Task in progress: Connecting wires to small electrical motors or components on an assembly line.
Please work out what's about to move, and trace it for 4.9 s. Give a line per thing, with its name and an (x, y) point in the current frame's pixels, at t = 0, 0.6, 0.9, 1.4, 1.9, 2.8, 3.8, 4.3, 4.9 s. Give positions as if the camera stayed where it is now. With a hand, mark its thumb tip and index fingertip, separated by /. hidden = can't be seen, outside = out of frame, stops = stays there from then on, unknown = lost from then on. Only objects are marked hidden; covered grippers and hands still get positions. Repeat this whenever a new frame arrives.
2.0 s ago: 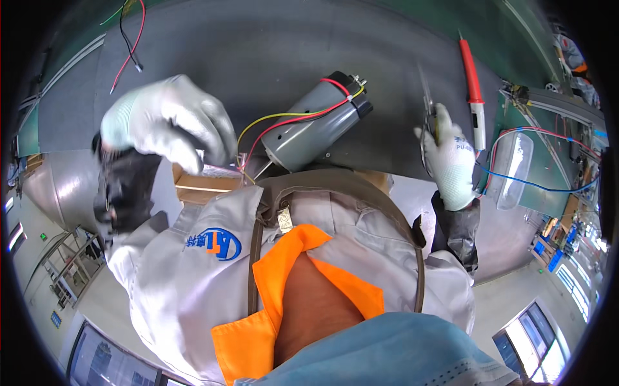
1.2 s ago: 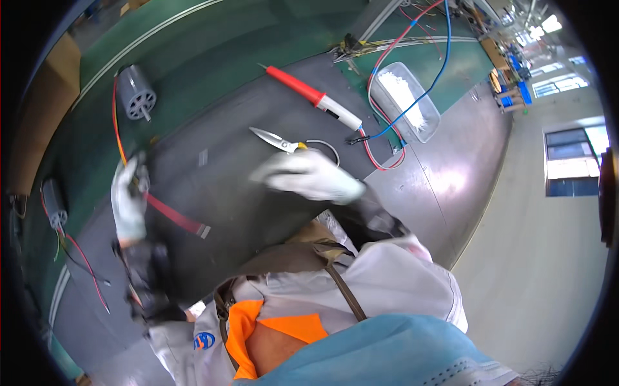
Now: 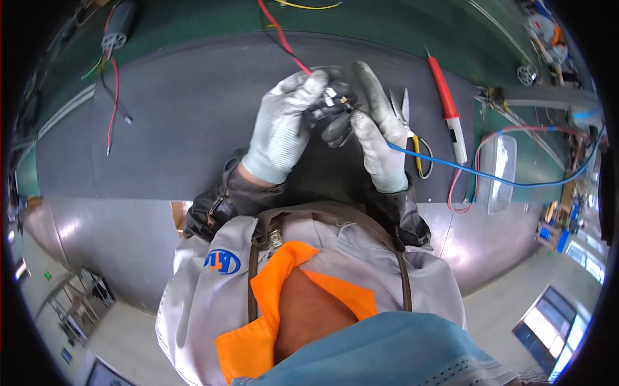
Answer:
red and white test probe: (448, 108) (448, 108) (448, 108) (433, 93) (364, 31) (454, 90) (487, 133) stops
blue test lead with black clip: (387, 144) (378, 141) (366, 129) (331, 112) (369, 119) (372, 122) (486, 123) stops
left hand: (317, 71)/(337, 73) (321, 77)/(343, 84) (314, 86)/(338, 81) (278, 81)/(307, 72) (309, 88)/(329, 78) (334, 96)/(356, 94) (351, 130)/(363, 113) (434, 152)/(450, 136) (441, 132)/(455, 118)
right hand: (354, 117)/(355, 70) (345, 112)/(358, 63) (347, 117)/(360, 71) (431, 117)/(447, 100) (395, 48)/(388, 31) (462, 116)/(469, 97) (463, 92)/(464, 73) (515, 71)/(524, 79) (495, 28)/(493, 29)

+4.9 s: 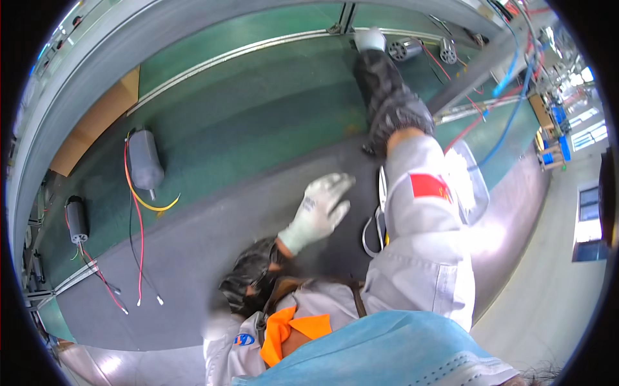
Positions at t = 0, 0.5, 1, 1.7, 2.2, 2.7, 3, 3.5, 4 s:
gray cylindrical motor with wires: (404, 48) (391, 39) (420, 57) (283, 255) (267, 273) (268, 276) (270, 275) (287, 282) (286, 290)
left hand: (342, 206)/(346, 182) (311, 198)/(310, 176) (331, 188)/(332, 165) (276, 215)/(251, 191) (239, 270)/(217, 241) (248, 248)/(249, 268) (238, 249)/(234, 250) (259, 256)/(253, 257) (256, 266)/(249, 287)
right hand: (354, 37)/(355, 39) (373, 38)/(377, 34) (410, 57)/(418, 49) (319, 275)/(305, 237) (270, 215)/(246, 209) (249, 379)/(250, 381) (367, 283)/(345, 282) (450, 154)/(451, 149) (423, 189)/(414, 177)

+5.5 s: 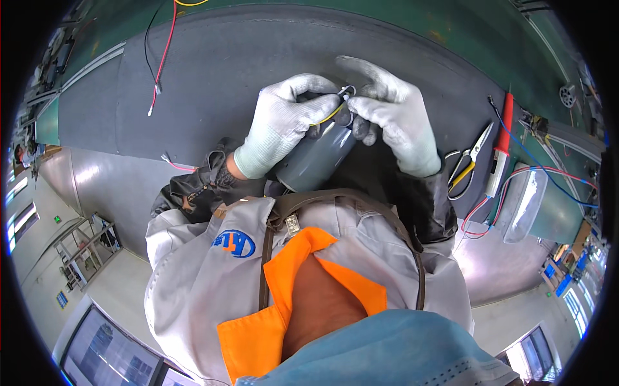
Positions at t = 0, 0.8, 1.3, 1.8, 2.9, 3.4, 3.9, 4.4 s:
gray cylindrical motor with wires: (319, 150) (320, 151) (323, 151) (321, 152) (336, 146) (347, 143) (341, 148) (345, 158)
scissors with yellow handle: (473, 154) (473, 154) (473, 154) (473, 154) (473, 154) (473, 154) (473, 154) (468, 167)
white zip tie: (348, 91) (352, 95) (355, 94) (357, 100) (377, 114) (387, 102) (406, 104) (426, 108)
left hand: (332, 103)/(334, 94) (332, 108)/(333, 99) (333, 110)/(334, 101) (332, 111)/(335, 101) (333, 124)/(338, 92) (351, 131)/(352, 117) (335, 153)/(345, 141) (385, 122)/(394, 107)
right hand: (355, 106)/(346, 67) (361, 104)/(358, 69) (365, 100)/(366, 63) (368, 103)/(371, 64) (402, 117)/(398, 107) (415, 82)/(397, 78) (366, 67)/(350, 73) (442, 198)/(466, 181)

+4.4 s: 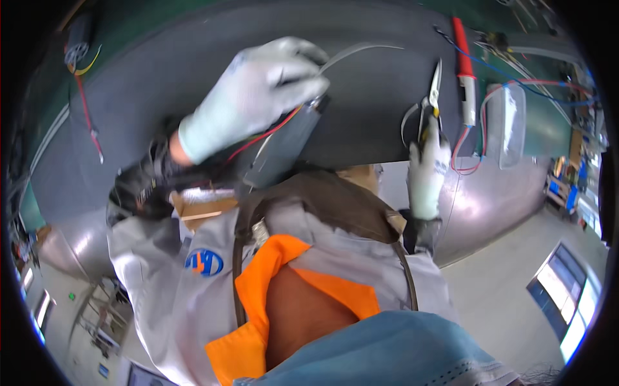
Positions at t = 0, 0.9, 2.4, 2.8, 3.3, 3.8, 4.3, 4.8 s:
gray cylindrical motor with wires: (286, 140) outside stops
scissors with yellow handle: (432, 101) (363, 112) (418, 84) stops
red and white test probe: (465, 72) (465, 72) (465, 72) (465, 72) (465, 72) (466, 74) outside outside
blue test lead with black clip: (451, 41) (451, 41) (364, 104) (395, 120) (383, 116) (366, 94) (370, 103) (362, 93)
white zip tie: (353, 50) (242, 97) hidden hidden hidden hidden hidden hidden
left hand: (312, 84)/(317, 64) (234, 66)/(280, 58) (295, 82)/(310, 79) (314, 52)/(335, 50) (329, 67)/(350, 63) (309, 60)/(328, 49) (307, 70)/(328, 57) (297, 64)/(321, 52)
right hand: (416, 144)/(435, 117) (368, 145)/(372, 116) (344, 97)/(334, 85) (359, 96)/(362, 45) (349, 91)/(371, 36) (459, 90)/(476, 72) outside (415, 19)/outside

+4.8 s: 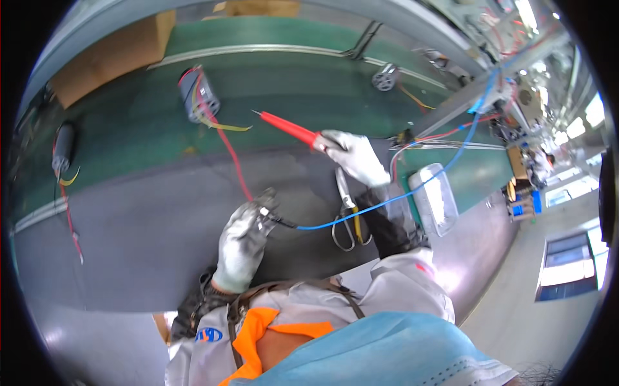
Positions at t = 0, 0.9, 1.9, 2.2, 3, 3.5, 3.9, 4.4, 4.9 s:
gray cylindrical motor with wires: (386, 77) (386, 77) (330, 122) (269, 238) (241, 234) (261, 251) (271, 250) (288, 249) (270, 253)
red and white test probe: (311, 138) (381, 168) (389, 173) stops
blue test lead with black clip: (297, 227) (385, 146) stops
white zip tie: hidden hidden hidden hidden hidden hidden (447, 176) (308, 235) (266, 240)
left hand: (247, 211)/(263, 200) (158, 207)/(147, 193) (307, 139)/(300, 115) (274, 201)/(264, 169) (214, 207)/(205, 220) (233, 215)/(220, 231) (241, 212)/(230, 236) (259, 221)/(242, 245) (245, 221)/(237, 253)
right hand: (331, 150)/(328, 131) (362, 179)/(365, 167) (324, 151)/(329, 119) (294, 228)/(276, 197) (272, 304)/(255, 301) (426, 180)/(425, 175) (445, 179)/(446, 175) (319, 212)/(305, 207) (283, 243)/(274, 240)

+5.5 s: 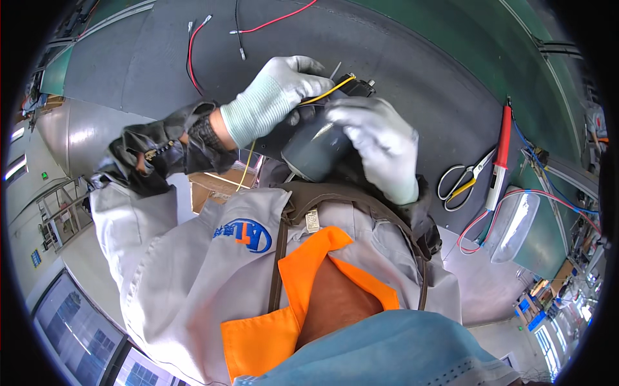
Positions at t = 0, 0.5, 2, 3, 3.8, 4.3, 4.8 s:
gray cylindrical motor with wires: (324, 135) (331, 142) (351, 143) (336, 145) (340, 143) (368, 136) outside
scissors with yellow handle: (475, 171) (475, 171) (475, 171) (448, 176) (403, 157) (467, 154) (467, 154)
white zip tie: (332, 77) (366, 91) (397, 105) (417, 78) (377, 82) hidden hidden
left hand: (332, 81)/(327, 86) (351, 99)/(352, 87) (359, 127)/(365, 112) (395, 118)/(403, 101) (378, 51)/(395, 66) (362, 152)/(369, 110) (375, 26)/(381, 19)
right hand: (345, 131)/(335, 108) (377, 100)/(380, 63) (430, 79)/(408, 78) (425, 210)/(449, 190) (394, 185)/(409, 155) (392, 145)/(382, 157) (444, 127)/(446, 107)

